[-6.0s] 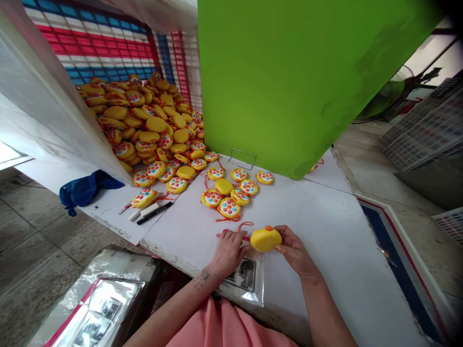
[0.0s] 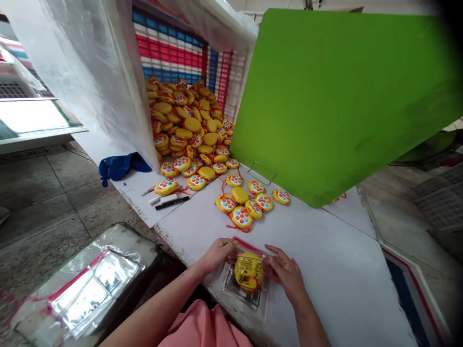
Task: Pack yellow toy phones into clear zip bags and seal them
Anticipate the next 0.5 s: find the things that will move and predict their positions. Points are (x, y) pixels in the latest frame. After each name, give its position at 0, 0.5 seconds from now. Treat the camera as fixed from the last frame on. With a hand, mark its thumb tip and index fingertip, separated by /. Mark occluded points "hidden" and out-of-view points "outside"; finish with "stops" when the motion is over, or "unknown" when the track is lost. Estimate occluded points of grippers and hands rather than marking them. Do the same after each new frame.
yellow toy phone: (249, 272) (387, 283)
clear zip bag: (248, 273) (387, 285)
left hand: (240, 243)/(236, 254) (249, 265)/(249, 260)
right hand: (271, 254)/(267, 246) (354, 287)/(365, 286)

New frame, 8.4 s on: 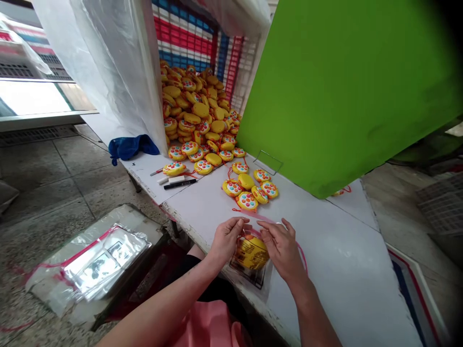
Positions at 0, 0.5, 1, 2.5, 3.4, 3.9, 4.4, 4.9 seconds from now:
yellow toy phone: (252, 253) (249, 298) (246, 321) (254, 257) stops
yellow toy phone: (252, 253) (249, 298) (246, 321) (254, 257) stops
clear zip bag: (252, 255) (249, 292) (244, 314) (252, 255) stops
left hand: (248, 219)/(250, 223) (233, 252)/(237, 244) (230, 265)/(235, 262) (250, 226)/(254, 227) (248, 228)/(253, 225) stops
right hand: (264, 232)/(258, 224) (276, 262)/(273, 257) (279, 270)/(280, 257) (251, 222)/(248, 220) (252, 225)/(255, 224) (248, 224)/(252, 225) (248, 226)/(253, 226) (253, 222)/(255, 228)

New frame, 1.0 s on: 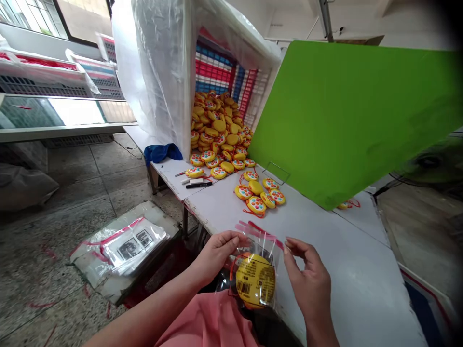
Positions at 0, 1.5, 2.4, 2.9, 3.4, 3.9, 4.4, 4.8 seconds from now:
yellow toy phone: (255, 280) (261, 248) stops
yellow toy phone: (255, 280) (261, 248) stops
clear zip bag: (255, 276) (260, 245) stops
pink adhesive backing strip: hidden hidden hidden hidden hidden hidden (297, 236) (332, 287)
left hand: (244, 238)/(247, 241) (259, 222)/(262, 224) stops
right hand: (283, 250)/(284, 242) (260, 219)/(257, 218) (260, 221)/(263, 221) (257, 220)/(261, 222) (257, 223)/(261, 223) (262, 220)/(263, 225) (311, 233)/(313, 239) (347, 267)/(342, 260)

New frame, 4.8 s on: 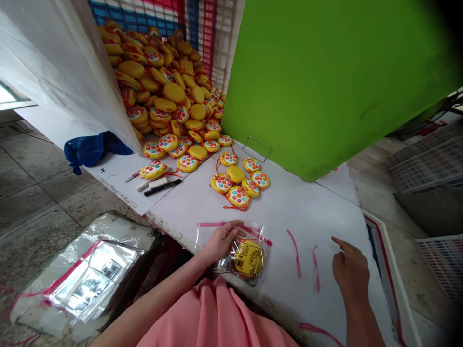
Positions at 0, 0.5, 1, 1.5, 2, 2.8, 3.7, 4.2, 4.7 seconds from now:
yellow toy phone: (247, 258) (251, 252) (253, 252) (260, 252) (409, 294) hidden hidden hidden hidden
yellow toy phone: (247, 258) (251, 252) (253, 252) (260, 252) (409, 294) hidden hidden hidden hidden
yellow toy phone: (238, 197) (238, 197) (238, 197) (238, 197) (238, 197) (238, 197) (236, 195) (246, 203) (257, 211)
yellow toy phone: (250, 188) (250, 188) (250, 188) (250, 188) (250, 188) (250, 188) (250, 188) (257, 188) (265, 199)
clear zip bag: (246, 256) (247, 249) (251, 252) (257, 252) (409, 294) hidden hidden hidden hidden
clear zip bag: hidden hidden hidden hidden (247, 260) (226, 244) (226, 242) (227, 245) (227, 248)
left hand: (239, 229)/(242, 224) (240, 229)/(242, 222) (236, 235)/(239, 238) (237, 227)/(236, 235) (254, 252)/(251, 259) (239, 246)/(238, 227) (227, 233)/(228, 226) (227, 225)/(225, 224) (237, 231)/(223, 203)
right hand: (330, 250)/(325, 240) (266, 235)/(264, 232) (272, 238)/(272, 240) (279, 238)/(274, 227) (298, 260)/(301, 247) (247, 233)/(244, 219) (237, 209)/(234, 195) (242, 207)/(245, 195) (260, 217)/(260, 201)

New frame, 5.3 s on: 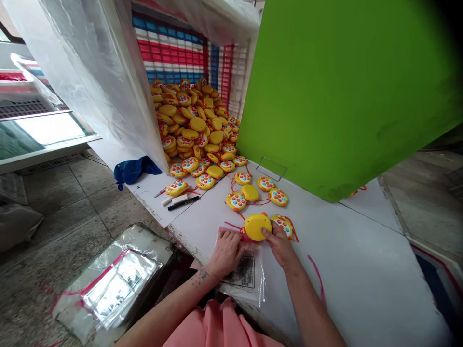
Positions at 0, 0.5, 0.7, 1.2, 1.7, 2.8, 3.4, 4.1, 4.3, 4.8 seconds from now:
yellow toy phone: (258, 227) (274, 227) (265, 219) (250, 234) (239, 243) (267, 246) (249, 235) (244, 255) (244, 284) (240, 278)
clear zip bag: (242, 268) (242, 268) (242, 267) (236, 264) (233, 273) (236, 271) (240, 267) (242, 267) (243, 274) (241, 270)
left hand: (245, 244)/(243, 243) (248, 245)/(244, 231) (249, 249)/(246, 237) (233, 226)/(234, 228) (231, 251)/(225, 242) (233, 247)/(236, 241) (242, 250)/(242, 249) (246, 251)/(244, 249) (247, 251)/(245, 251) (233, 243)/(235, 248)
right hand: (263, 227)/(261, 218) (283, 215)/(276, 213) (273, 210)/(263, 211) (255, 223)/(248, 224) (245, 231)/(240, 225) (264, 230)/(252, 231) (251, 226)/(251, 222) (257, 244)/(254, 233) (258, 241)/(258, 228) (257, 246)/(255, 231)

